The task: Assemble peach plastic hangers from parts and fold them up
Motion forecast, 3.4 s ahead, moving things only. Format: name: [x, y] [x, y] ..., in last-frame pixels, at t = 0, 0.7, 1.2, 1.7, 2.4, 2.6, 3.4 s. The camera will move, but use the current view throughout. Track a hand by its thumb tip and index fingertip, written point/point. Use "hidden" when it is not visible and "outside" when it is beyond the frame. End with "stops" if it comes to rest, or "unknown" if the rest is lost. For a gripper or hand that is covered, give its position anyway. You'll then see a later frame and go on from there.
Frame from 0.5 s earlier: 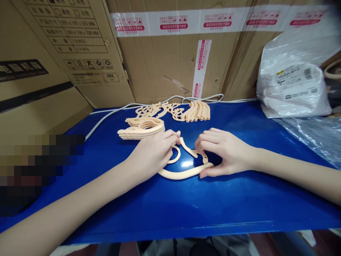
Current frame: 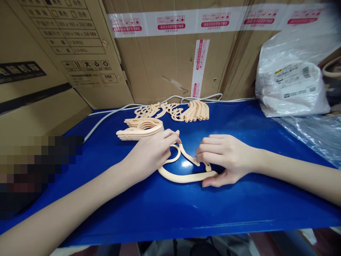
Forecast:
peach plastic folding hanger: [180, 164] [176, 158] [176, 157] [178, 158] [178, 158] [178, 158] [178, 154]
left hand: [168, 146]/[180, 144] [170, 143]/[182, 142] [171, 143]/[183, 144] [174, 147]/[187, 149] [177, 146]/[187, 146] [175, 143]/[183, 144] [173, 146]/[183, 139]
right hand: [202, 187]/[201, 165] [202, 173]/[196, 167] [202, 166]/[193, 166] [201, 162]/[193, 163] [201, 161]/[192, 159] [200, 161]/[193, 159] [198, 150]/[196, 149]

